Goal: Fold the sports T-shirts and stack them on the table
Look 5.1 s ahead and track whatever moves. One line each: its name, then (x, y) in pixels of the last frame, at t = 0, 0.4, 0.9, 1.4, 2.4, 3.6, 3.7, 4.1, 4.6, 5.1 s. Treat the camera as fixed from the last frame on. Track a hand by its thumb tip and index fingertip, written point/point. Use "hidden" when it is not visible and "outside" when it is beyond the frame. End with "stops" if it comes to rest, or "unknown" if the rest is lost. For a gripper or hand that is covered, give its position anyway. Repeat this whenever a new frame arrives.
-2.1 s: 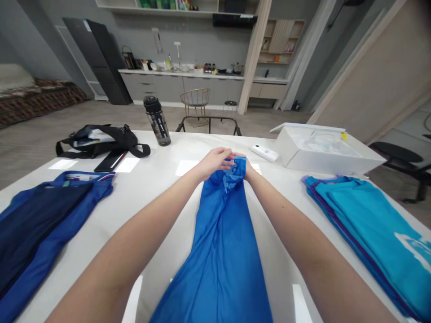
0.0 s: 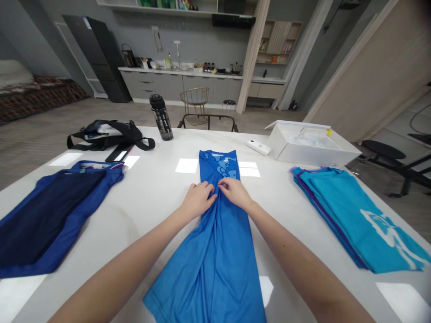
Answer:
bright blue sports T-shirt with white and yellow logos: (219, 215) (222, 231) (220, 240) (223, 250) (225, 256) (225, 250) (226, 253) (227, 250) (227, 249) (226, 230)
left hand: (215, 195)/(213, 193) (207, 222)/(203, 219) (197, 262)/(198, 253) outside/(193, 317) outside outside outside outside outside (212, 317)/(214, 300)
right hand: (220, 186)/(218, 186) (215, 207)/(210, 206) (216, 220)/(211, 216) (216, 276)/(216, 286) outside outside outside outside outside outside/(254, 302)

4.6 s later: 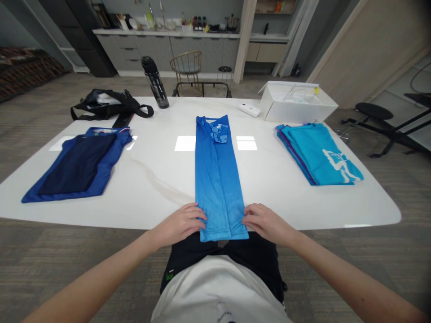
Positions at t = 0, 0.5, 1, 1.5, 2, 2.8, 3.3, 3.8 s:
bright blue sports T-shirt with white and yellow logos: (218, 170) (217, 159) (216, 157) (216, 156) (216, 148) (215, 142) stops
left hand: (199, 227)/(208, 230) (208, 201)/(210, 197) (208, 195)/(204, 195) (207, 179)/(204, 180) (202, 164)/(204, 165) (201, 119)/(201, 118) (203, 114)/(205, 111) (209, 120)/(206, 116)
right hand: (247, 222)/(242, 225) (246, 210)/(235, 196) (236, 196)/(232, 196) (237, 184)/(235, 182) (238, 167)/(237, 169) (225, 117)/(225, 119) (222, 114)/(224, 111) (218, 120)/(222, 115)

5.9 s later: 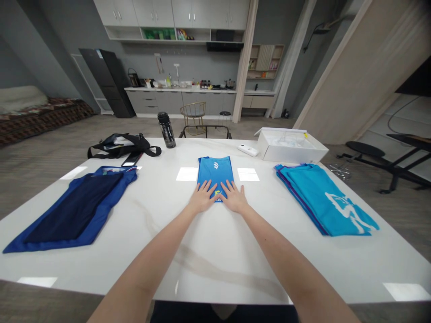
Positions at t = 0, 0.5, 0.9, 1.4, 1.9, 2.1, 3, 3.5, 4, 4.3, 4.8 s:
bright blue sports T-shirt with white and yellow logos: (215, 177) (216, 180) (216, 182) (216, 183) (218, 200) (219, 198) (219, 202) (233, 201) (356, 234) (404, 231) (342, 199)
left hand: (219, 196)/(216, 185) (211, 207)/(207, 194) (206, 215)/(206, 203) (217, 220)/(212, 202) (219, 248)/(217, 226) (212, 228)/(213, 216) (205, 173)/(202, 171) (233, 169)/(234, 166) (338, 187)/(337, 182) (365, 186)/(360, 183) (310, 168)/(306, 167)
right hand: (219, 194)/(221, 183) (225, 202)/(230, 190) (230, 212)/(233, 201) (223, 217)/(224, 205) (232, 246)/(228, 229) (234, 233)/(231, 220) (230, 172)/(232, 173) (261, 178)/(261, 179) (425, 210)/(421, 208) outside (350, 164)/(348, 165)

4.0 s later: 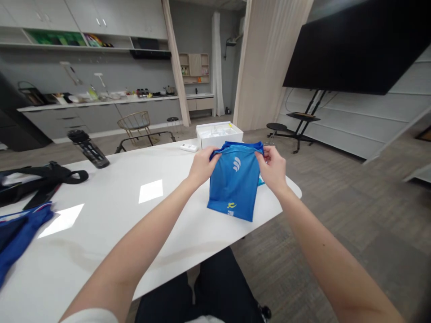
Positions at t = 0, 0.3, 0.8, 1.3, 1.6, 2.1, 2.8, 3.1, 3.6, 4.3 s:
bright blue sports T-shirt with white and yellow logos: (235, 180) (264, 168) (249, 161) (241, 166) (239, 164) (229, 164) stops
navy T-shirt with patterned shoulders: (8, 239) (8, 239) (8, 239) (8, 239) (8, 239) (8, 239) (8, 239) (8, 239) outside outside
left hand: (220, 154)/(221, 151) (243, 150)/(242, 148) (228, 148)/(227, 148) (221, 153)/(219, 151) (238, 162)/(239, 155) (251, 183)/(253, 176) (143, 206)/(148, 204) (5, 254)/(10, 248) outside (10, 248)/(18, 247)
right hand: (256, 153)/(258, 152) (276, 139)/(276, 137) (249, 138)/(249, 139) (241, 147)/(241, 147) (238, 155)/(237, 152) (256, 175)/(255, 169) (156, 201)/(156, 204) (93, 228)/(91, 231) (9, 261)/outside (50, 240)/(33, 232)

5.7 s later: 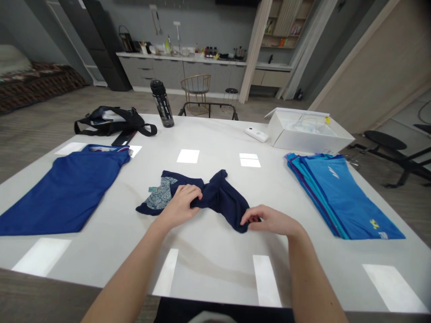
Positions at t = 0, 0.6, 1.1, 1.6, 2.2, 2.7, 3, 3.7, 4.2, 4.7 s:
navy T-shirt with patterned shoulders: (205, 196) (211, 195) (226, 178) (216, 197) (223, 207) (209, 219) (207, 222) (207, 222) (209, 231) (207, 225)
left hand: (195, 204)/(200, 201) (187, 189)/(194, 187) (204, 162)/(207, 157) (221, 211)/(218, 200) (219, 205)/(215, 218) (206, 194)/(204, 198) (197, 184)/(200, 189) (189, 190)/(184, 186) (206, 220)/(209, 219) (172, 188)/(171, 193)
right hand: (249, 223)/(243, 223) (250, 196)/(249, 196) (262, 189)/(266, 190) (232, 273)/(223, 266) (230, 209)/(227, 206) (209, 248)/(198, 244) (226, 198)/(228, 189) (241, 203)/(242, 201) (221, 202)/(223, 194) unknown

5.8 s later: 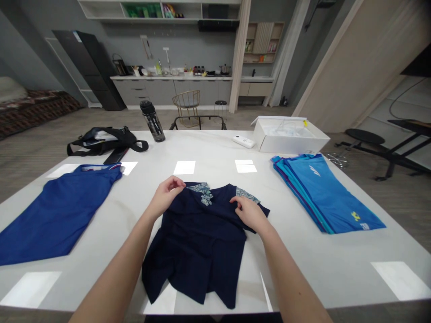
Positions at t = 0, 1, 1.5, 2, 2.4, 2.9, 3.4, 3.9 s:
navy T-shirt with patterned shoulders: (201, 237) (201, 231) (201, 231) (205, 226) (208, 219) (210, 209) (211, 207) (209, 205)
left hand: (186, 186)/(183, 186) (181, 162)/(179, 160) (182, 182)/(186, 178) (197, 172)/(194, 169) (201, 162)/(194, 155) (201, 155)/(197, 149) (181, 157)/(178, 156) (190, 154)/(187, 147)
right hand: (241, 208)/(232, 204) (231, 203)/(233, 197) (225, 192)/(230, 181) (221, 172)/(225, 166) unknown

